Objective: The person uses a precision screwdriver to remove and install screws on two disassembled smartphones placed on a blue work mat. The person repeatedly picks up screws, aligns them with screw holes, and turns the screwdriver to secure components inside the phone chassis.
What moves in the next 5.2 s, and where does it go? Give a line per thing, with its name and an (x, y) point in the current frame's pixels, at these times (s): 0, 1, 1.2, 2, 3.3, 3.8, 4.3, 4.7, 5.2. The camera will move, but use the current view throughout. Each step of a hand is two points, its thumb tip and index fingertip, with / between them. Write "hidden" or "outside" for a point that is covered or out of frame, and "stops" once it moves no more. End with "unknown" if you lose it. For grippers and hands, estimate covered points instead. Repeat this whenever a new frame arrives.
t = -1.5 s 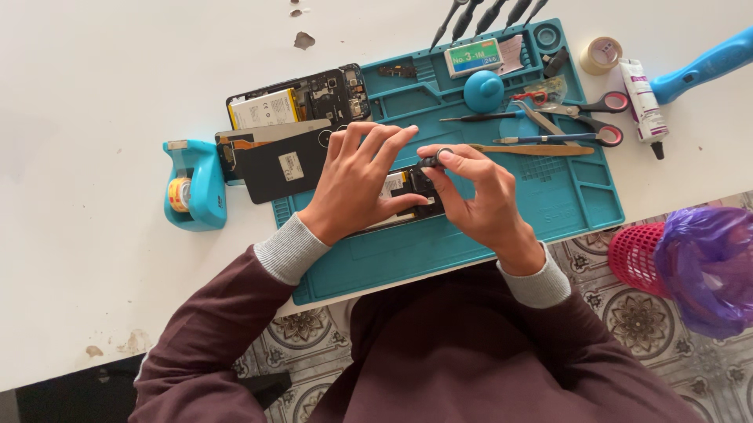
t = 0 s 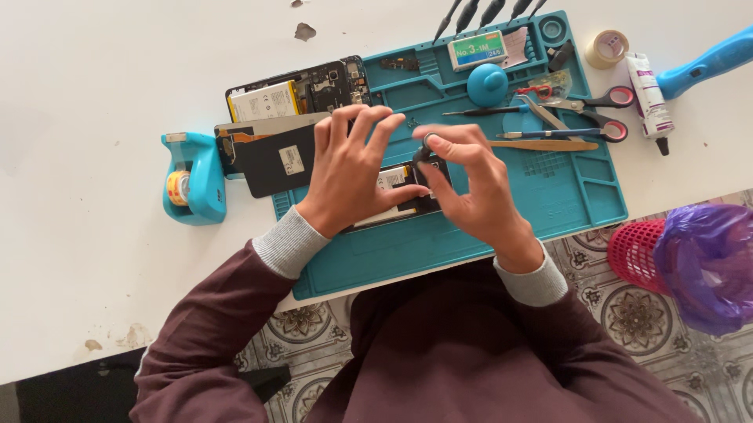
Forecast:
grey precision screwdriver: (425, 150) (433, 152) (434, 153) (441, 138) (482, 163) (471, 166) (469, 162) (473, 164) (464, 163)
left hand: (427, 193)/(395, 119) (423, 173)/(399, 129) (418, 171)/(391, 132) (406, 136)/(399, 133) (392, 136)/(399, 162) (406, 144)/(407, 165) stops
right hand: (420, 172)/(432, 146) (431, 164)/(453, 146) (428, 162)/(448, 143) (432, 158)/(458, 133) (463, 167)/(532, 154) (454, 171)/(513, 158) (455, 169)/(509, 156) (458, 169)/(514, 160) (453, 173)/(510, 156)

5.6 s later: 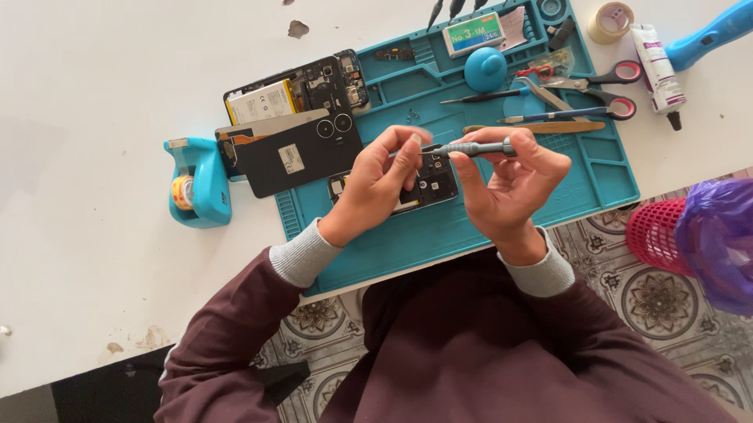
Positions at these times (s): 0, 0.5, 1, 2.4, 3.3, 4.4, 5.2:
grey precision screwdriver: (473, 148) (449, 182) (442, 185) (440, 191) (437, 198) (482, 169) (459, 160)
left hand: (412, 142)/(423, 143) (394, 129)/(418, 114) (399, 153)/(412, 139) (406, 142)/(407, 121) (417, 116)/(405, 115) (405, 131)/(410, 151) (408, 138)/(412, 155)
right hand: (456, 156)/(517, 136) (437, 188)/(460, 165) (428, 192)/(443, 168) (435, 209)/(448, 180) (437, 210)/(446, 191) (480, 171)/(542, 170) (456, 167)/(509, 144)

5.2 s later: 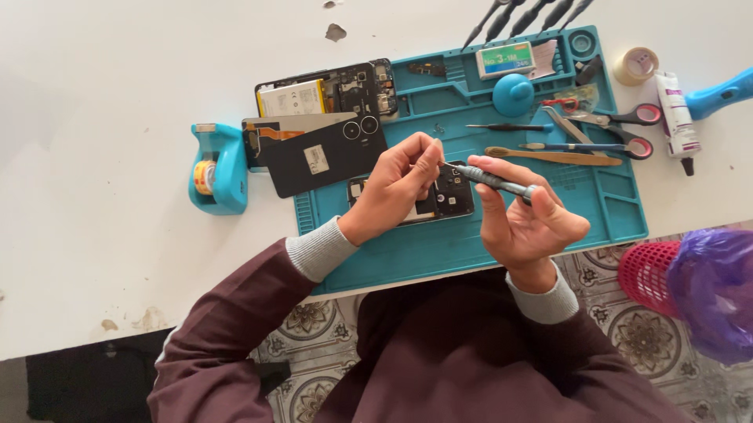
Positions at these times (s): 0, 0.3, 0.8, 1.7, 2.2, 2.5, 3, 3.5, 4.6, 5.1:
grey precision screwdriver: (489, 180) (491, 179) (520, 173) (490, 172) (484, 176) (482, 175) (481, 175) (521, 186) (538, 190) (504, 186)
left hand: (435, 152)/(436, 169) (434, 151)/(436, 167) (443, 166)/(438, 128) (455, 225)/(435, 160) (455, 232)/(434, 156) (432, 166)/(414, 132) (432, 139)/(425, 137) (456, 172)/(453, 175) (473, 178)/(473, 172) (443, 173)/(441, 161)
right hand: (483, 186)/(545, 172) (482, 185)/(544, 169) (508, 176)/(562, 162) (482, 177)/(505, 154) (476, 188)/(496, 164) (474, 187)/(495, 157) (473, 185)/(491, 164) (514, 189)/(575, 189) (524, 183)/(558, 174) (494, 194)/(544, 182)

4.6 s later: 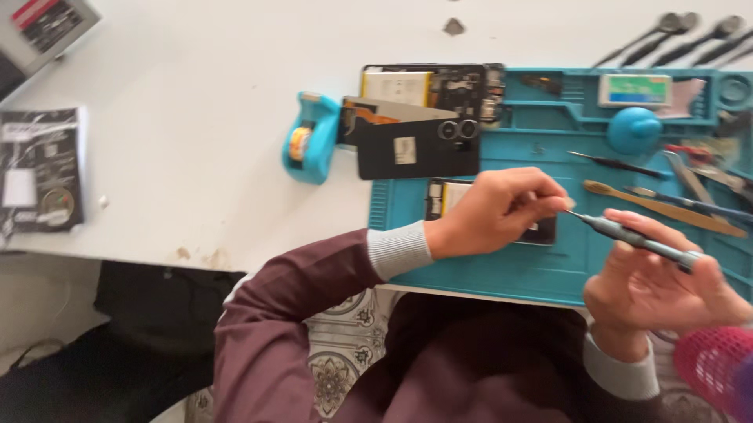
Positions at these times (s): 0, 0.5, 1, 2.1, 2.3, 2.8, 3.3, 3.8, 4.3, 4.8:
grey precision screwdriver: (635, 239) (600, 225) (566, 222) (544, 228) (551, 226) (553, 228) (551, 232) (553, 226) (553, 224) (565, 226)
left hand: (565, 207)/(564, 200) (534, 194)/(534, 181) (527, 176)/(526, 165) (516, 161)/(515, 139) (526, 166)/(527, 146) (529, 164)/(519, 155) (541, 151)/(520, 147) (534, 172)/(525, 171) (532, 165)/(524, 178) (530, 162)/(523, 181)
right hand: (618, 225)/(667, 227) (585, 230)/(653, 233) (549, 232)/(594, 222) (534, 246)/(566, 227) (530, 237)/(565, 215) (539, 244)/(578, 232) (531, 240)/(566, 230) (530, 230)/(571, 222) (530, 240)/(568, 224) (546, 233)/(597, 227)

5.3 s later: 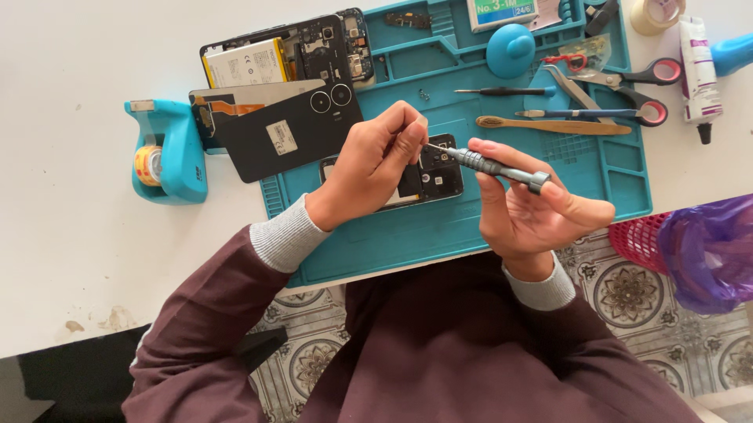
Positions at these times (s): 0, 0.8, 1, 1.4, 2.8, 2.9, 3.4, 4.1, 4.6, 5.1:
grey precision screwdriver: (492, 167) (490, 164) (494, 164) (492, 164) (477, 140) stops
left hand: (422, 128)/(419, 142) (425, 133)/(423, 145) (424, 130)/(421, 144) (422, 131)/(419, 146) (423, 127)/(427, 98) (425, 126)/(427, 96) (423, 125)/(422, 95) (430, 139)/(425, 93) (437, 151)/(435, 95) (430, 149)/(431, 88)
right hand: (485, 171)/(551, 181) (478, 168)/(540, 179) (482, 167)/(546, 178) (481, 170)/(542, 179) (467, 150)/(503, 140) (469, 150)/(510, 141) (469, 151)/(512, 142) (468, 152)/(509, 141) (467, 151)/(507, 140) (470, 153)/(515, 138)

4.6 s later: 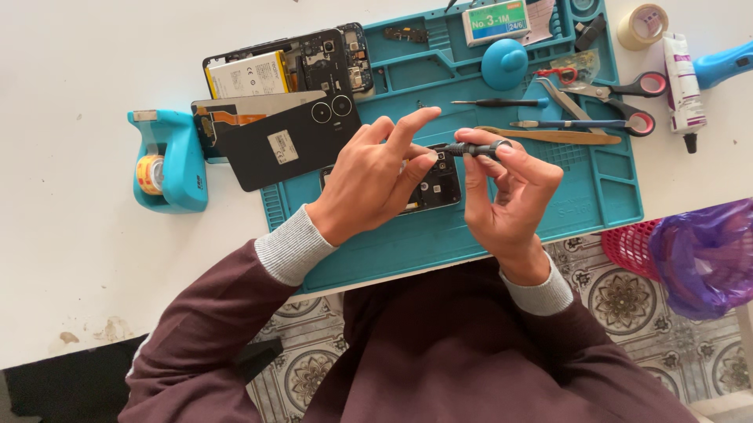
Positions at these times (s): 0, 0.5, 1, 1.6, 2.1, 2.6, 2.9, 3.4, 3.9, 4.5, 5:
grey precision screwdriver: (474, 149) (479, 151) (480, 158) (481, 157) (480, 152) (478, 148) (464, 143) (458, 145) (464, 145) (462, 149) (478, 144)
left hand: (435, 160)/(432, 107) (428, 159)/(429, 100) (428, 164)/(432, 105) (430, 162)/(432, 107) (436, 173)/(435, 102) (437, 174)/(437, 102) (436, 173)/(438, 103) (436, 173)/(435, 102) (431, 163)/(424, 91) (429, 160)/(415, 89) (419, 129)/(425, 119)
right hand: (463, 161)/(503, 150) (467, 162)/(511, 148) (471, 168)/(520, 156) (471, 165)/(520, 155) (468, 161)/(510, 150) (467, 159)/(506, 149) (454, 163)/(479, 144) (447, 163)/(471, 134) (452, 168)/(484, 144) (449, 162)/(482, 147) (464, 155)/(509, 142)

